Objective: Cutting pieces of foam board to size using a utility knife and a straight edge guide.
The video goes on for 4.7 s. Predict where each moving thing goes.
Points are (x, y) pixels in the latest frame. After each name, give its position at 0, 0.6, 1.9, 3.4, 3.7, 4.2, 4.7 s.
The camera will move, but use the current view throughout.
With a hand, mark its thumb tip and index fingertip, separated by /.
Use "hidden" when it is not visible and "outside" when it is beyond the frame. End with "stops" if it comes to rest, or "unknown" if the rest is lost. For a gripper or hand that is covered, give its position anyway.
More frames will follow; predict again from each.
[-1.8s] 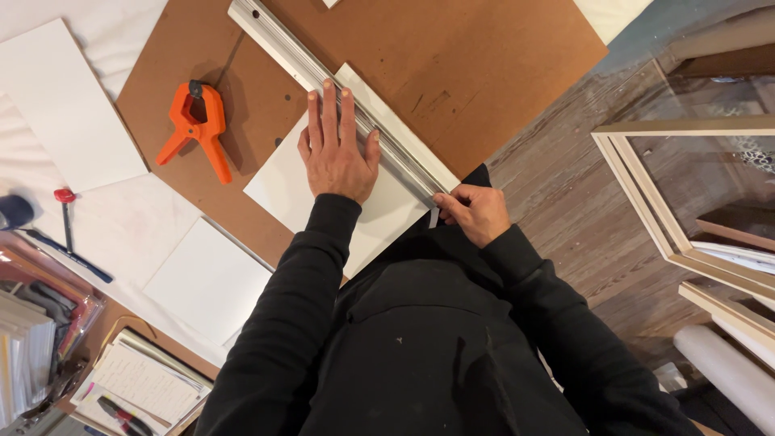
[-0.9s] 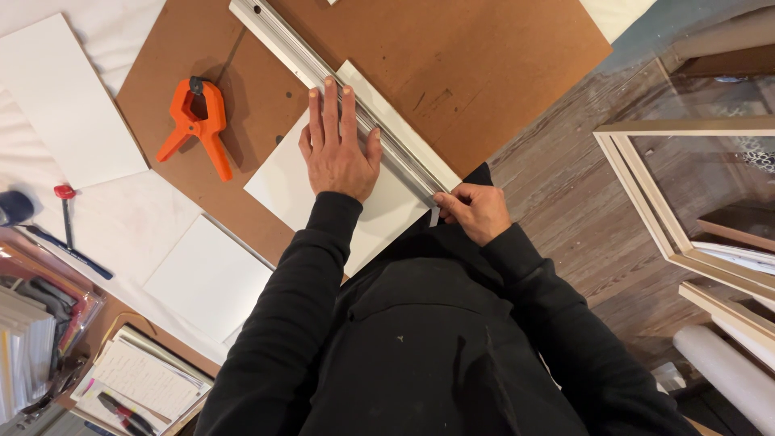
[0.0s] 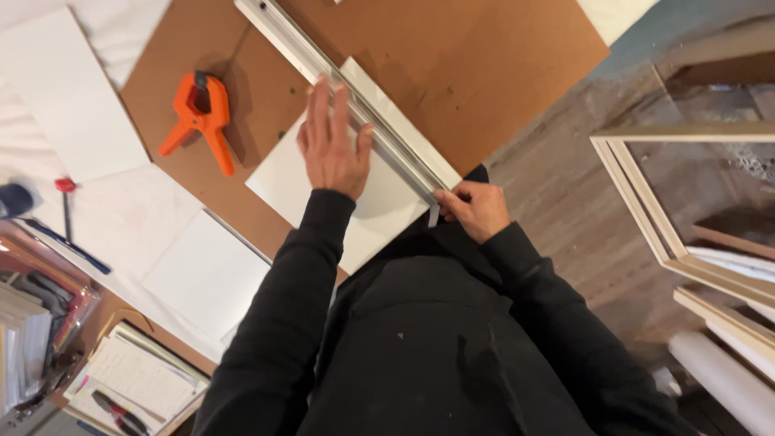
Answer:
orange spring clamp: (201, 120) (204, 111) (460, 215) (436, 207) stops
yellow and black utility knife: hidden hidden hidden outside outside (458, 84) (353, 97)
left hand: (367, 126)/(342, 88) (235, 122)/(162, 77) (351, 127)/(364, 114) (384, 126)/(320, 65) (386, 127)/(320, 57) (378, 121)/(326, 64) (371, 121)/(322, 64)
right hand: (437, 190)/(443, 201) (455, 195)/(457, 199) (467, 243)/(479, 227) (548, 4)/outside outside (465, 115)/(475, 69) (374, 121)/(356, 78)

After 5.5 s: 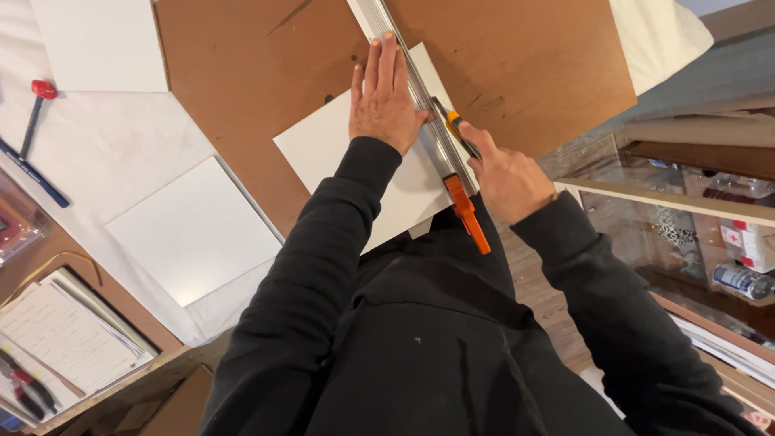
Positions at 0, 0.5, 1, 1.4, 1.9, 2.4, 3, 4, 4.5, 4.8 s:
yellow and black utility knife: (459, 131) (513, 240) (539, 242) (533, 233) (471, 148) (431, 86) (424, 82) (420, 79) (420, 79) (430, 100)
right hand: (471, 163)/(470, 125) (519, 257)/(517, 220) (545, 253)/(538, 247) (539, 239)/(533, 227) (471, 161)/(477, 124) (439, 108)/(431, 63) (431, 100)/(424, 60) (424, 95)/(420, 61) (420, 105)/(422, 67) (437, 122)/(435, 87)

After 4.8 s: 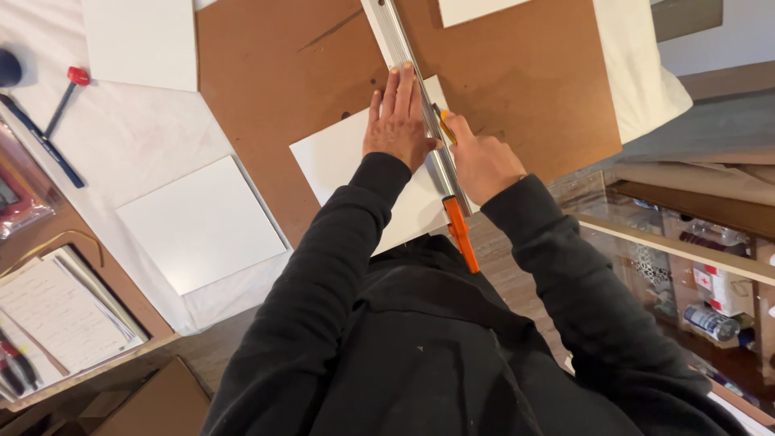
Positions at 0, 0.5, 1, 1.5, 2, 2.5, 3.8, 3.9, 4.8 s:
yellow and black utility knife: (448, 128) (466, 173) (481, 211) (508, 261) (469, 142) (443, 109) (479, 203) (482, 209) (476, 184)
right hand: (452, 148)/(453, 118) (476, 194)/(472, 165) (486, 230)/(487, 201) (505, 273)/(504, 250) (466, 162)/(470, 130) (444, 128)/(446, 96) (489, 222)/(483, 192) (490, 232)/(485, 201) (475, 203)/(481, 163)

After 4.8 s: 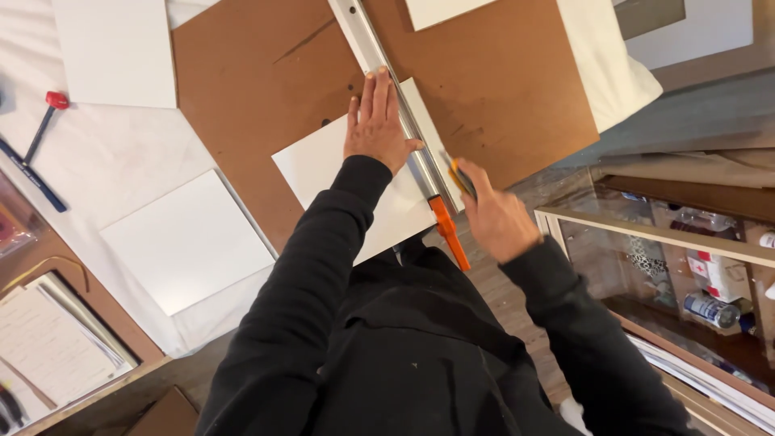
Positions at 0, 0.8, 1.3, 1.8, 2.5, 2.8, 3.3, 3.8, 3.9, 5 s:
yellow and black utility knife: (463, 180) (421, 110) (424, 117) (458, 191) (488, 258) (487, 221) (420, 112) (415, 109) (416, 108) (504, 271)
right hand: (463, 199)/(466, 160) (422, 124)/(419, 88) (428, 138)/(423, 99) (468, 213)/(461, 178) (493, 276)/(489, 250) (493, 241)/(496, 207) (420, 129)/(419, 91) (416, 125)/(414, 90) (416, 126)/(415, 92) (510, 275)/(507, 258)

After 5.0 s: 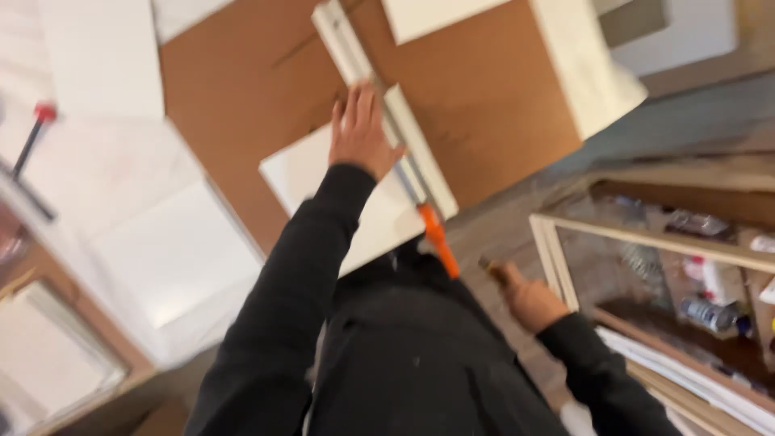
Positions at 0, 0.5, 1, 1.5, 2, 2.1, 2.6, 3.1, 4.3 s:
orange spring clamp: (438, 239) (438, 239) (438, 239) (440, 227) (447, 249) (439, 260) (342, 298) (228, 263) (244, 259)
metal straight edge ruler: (381, 107) (381, 107) (381, 107) (381, 107) (381, 107) (381, 107) (381, 107) (378, 113) (388, 55)
yellow and black utility knife: (498, 275) (526, 251) (402, 234) (268, 218) (271, 218) (277, 235) stops
white foam board with scored edge: (362, 182) (362, 182) (362, 182) (362, 182) (362, 182) (362, 182) (362, 182) (362, 182) (381, 193)
left hand: (405, 152)/(373, 90) (402, 152)/(364, 91) (415, 222)/(422, 224) (287, 228)/(253, 215) (298, 239)/(268, 221) (306, 248)/(285, 233) (355, 313)/(340, 297) (229, 260)/(216, 263) (336, 245)/(317, 243)
right hand: (503, 278)/(500, 261) (517, 268)/(532, 246) (441, 270)/(434, 256) (430, 257)/(441, 232) (451, 272)/(449, 257) (450, 283)/(455, 251) (361, 322)/(358, 306) (415, 218)/(433, 181) (445, 153)/(450, 133)

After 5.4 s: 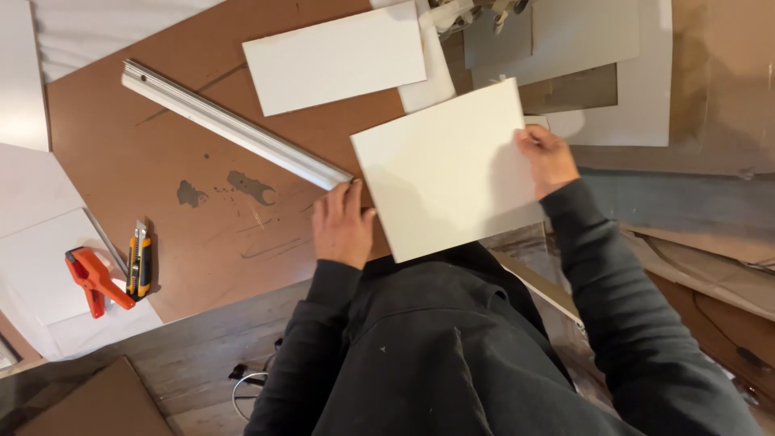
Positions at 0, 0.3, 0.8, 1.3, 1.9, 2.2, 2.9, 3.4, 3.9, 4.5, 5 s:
orange spring clamp: (96, 280) (96, 280) (96, 280) (96, 280) (96, 280) (96, 280) (96, 280) (94, 274) (80, 276) (59, 294) (59, 294)
yellow and black utility knife: (139, 260) (139, 260) (139, 260) (139, 260) (139, 260) (139, 260) (139, 260) (139, 260) (139, 260) (192, 237) (525, 217)
white foam board with scored edge: (451, 168) (428, 173) (423, 172) (429, 170) (424, 171) (421, 172) (434, 164) (434, 162) (425, 172) (406, 169) (406, 169)
left hand: (376, 214)/(360, 184) (374, 207)/(360, 178) (425, 188)/(408, 149) (426, 187)/(408, 146) (424, 188)/(408, 147) (423, 188)/(406, 147) (302, 207)/(269, 184) (124, 276)/(84, 284) (115, 288)/(67, 280) (204, 239)/(191, 227) (483, 131)/(479, 102)
right hand: (520, 133)/(514, 135) (491, 137)/(488, 144) (494, 129)/(484, 141) (491, 100)/(487, 119) (498, 147)/(499, 171) (501, 147)/(489, 170) (538, 180)/(501, 168) (535, 200)/(497, 179) (519, 214)/(517, 206) (369, 259)/(374, 244) (503, 223)/(515, 217)

